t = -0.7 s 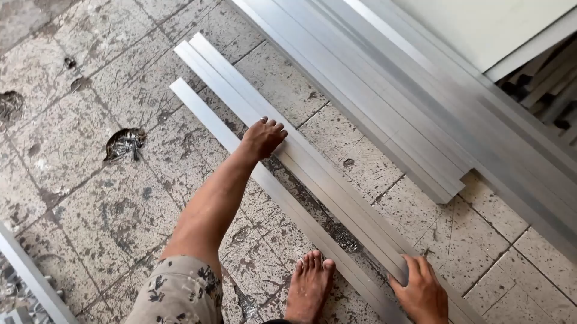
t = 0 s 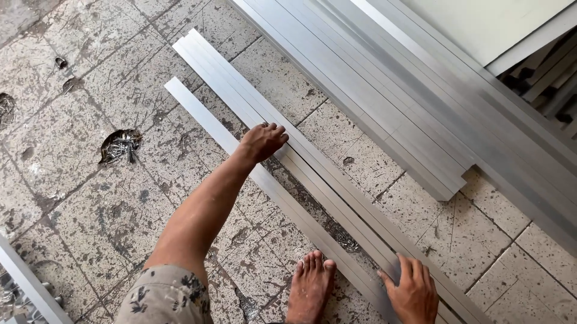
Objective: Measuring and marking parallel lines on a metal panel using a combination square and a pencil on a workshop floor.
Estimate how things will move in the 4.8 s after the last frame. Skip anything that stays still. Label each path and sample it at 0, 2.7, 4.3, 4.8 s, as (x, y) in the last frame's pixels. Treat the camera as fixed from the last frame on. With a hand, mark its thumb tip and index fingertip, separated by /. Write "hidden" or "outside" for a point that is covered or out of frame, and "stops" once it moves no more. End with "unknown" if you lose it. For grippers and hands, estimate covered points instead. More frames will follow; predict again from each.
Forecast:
long aluminium bar: hidden outside outside (310, 238)
left hand: (269, 150)/(280, 139) outside outside/(334, 312) (325, 290)/(348, 252)
right hand: (379, 275)/(401, 255) outside unknown

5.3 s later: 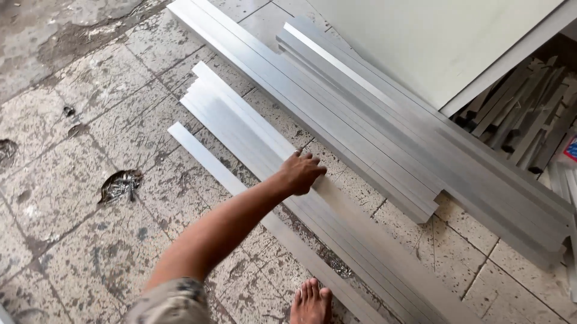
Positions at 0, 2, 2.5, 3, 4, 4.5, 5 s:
row of aluminium bars forming a panel: (320, 221) (320, 221) (320, 221) (320, 221) (363, 267) (370, 279) outside
long aluminium bar: hidden (349, 311) outside (417, 323) hidden hidden hidden
left hand: (312, 181)/(325, 175) (311, 268)/(320, 242) unknown
right hand: (327, 291)/(312, 281) outside outside outside outside outside outside

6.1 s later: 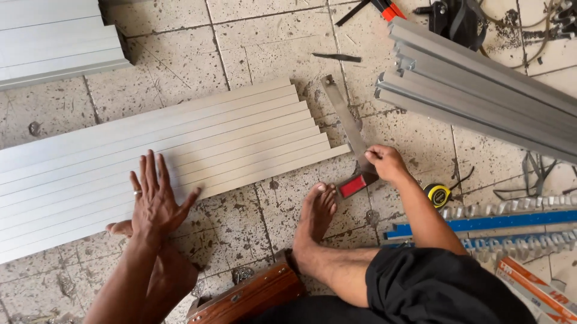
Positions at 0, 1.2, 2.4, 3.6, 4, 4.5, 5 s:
steel square with red and black handle: (353, 140) (322, 122) (328, 122) (335, 119) (332, 117) stops
row of aluminium bars forming a panel: (144, 171) (151, 154) (175, 138) (204, 140) (201, 134) (199, 137) (205, 132)
left hand: (202, 186)/(159, 155) (176, 133)/(139, 107) (219, 108)/(199, 103) (275, 168)/(265, 134) (278, 174)/(274, 137) (262, 97)/(239, 74) (280, 110)/(258, 79)
right hand: (368, 155)/(367, 154) (332, 145)/(332, 149) (337, 145)/(336, 144) (343, 145)/(339, 144) (342, 144)/(338, 143) (341, 142)/(337, 142) (341, 139)/(336, 139)

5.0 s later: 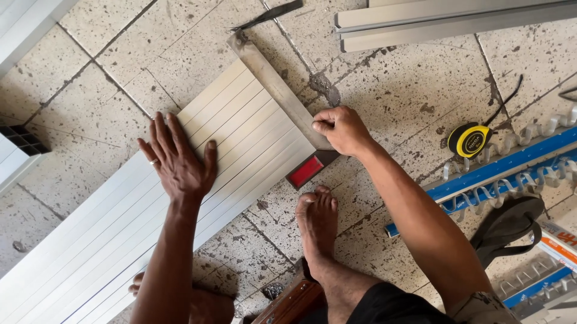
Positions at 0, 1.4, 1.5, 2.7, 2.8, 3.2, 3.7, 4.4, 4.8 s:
steel square with red and black handle: (288, 103) (300, 104) (298, 106) (314, 106) (289, 130) (199, 190) (212, 187) (207, 180) (208, 178)
row of aluminium bars forming a panel: (144, 212) (82, 244) stops
left hand: (216, 142)/(172, 113) (255, 176)/(190, 126) (256, 177)/(190, 127) (133, 187)/(100, 141) (93, 189)/(51, 143) (171, 184)/(144, 149) (197, 180)/(133, 150) (196, 198)/(148, 151) (196, 199)/(147, 151)
right hand: (315, 125)/(310, 125) (321, 128)/(323, 122) (320, 129)/(322, 124) (331, 136)/(334, 130) (305, 156)/(307, 148) (223, 205)/(226, 200) (252, 233)/(254, 229) (242, 234)/(239, 230) (243, 234)/(241, 229)

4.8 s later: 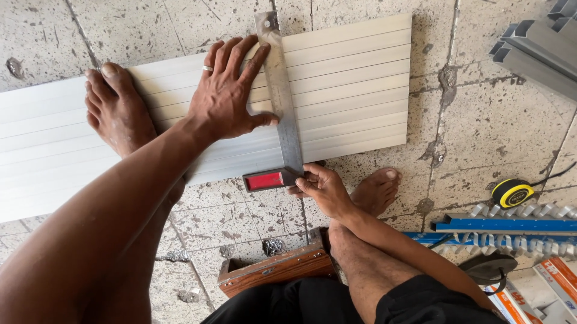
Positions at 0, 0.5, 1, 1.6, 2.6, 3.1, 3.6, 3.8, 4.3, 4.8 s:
steel square with red and black handle: (284, 110) (283, 110) (283, 108) (283, 112) (283, 109) (432, 94) (412, 94) (410, 90) stops
left hand: (281, 125)/(265, 45) (281, 124)/(266, 47) (279, 124)/(272, 50) (282, 126)/(271, 49) (284, 125)/(268, 47) (287, 84)/(260, 36) (302, 87)/(281, 36) (304, 87)/(286, 37) (309, 82)/(292, 36) (313, 80)/(294, 36)
right hand: (295, 183)/(292, 177) (295, 183)/(293, 179) (295, 183)/(292, 178) (293, 179)/(290, 177) (297, 174)/(294, 177) (425, 161)/(421, 158) (416, 151)/(412, 149) stops

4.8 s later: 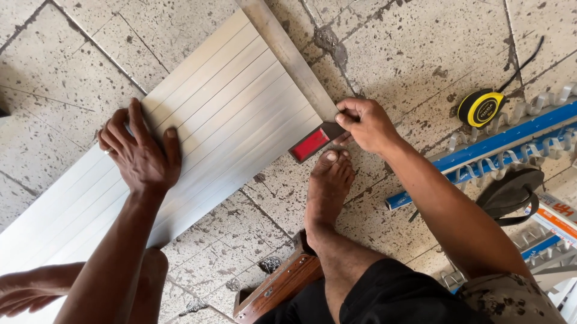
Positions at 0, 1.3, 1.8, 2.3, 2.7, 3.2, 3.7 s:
steel square with red and black handle: (299, 72) (304, 73) (300, 68) (191, 150) (198, 151) stops
left hand: (169, 125)/(133, 97) (193, 154)/(157, 113) (33, 164)/outside (143, 143)/(97, 114) (159, 139)/(124, 116) (166, 143)/(128, 115) (167, 142)/(132, 116)
right hand: (337, 119)/(333, 119) (344, 112)/(343, 107) (331, 138)/(332, 122) (234, 196)/(237, 200) stops

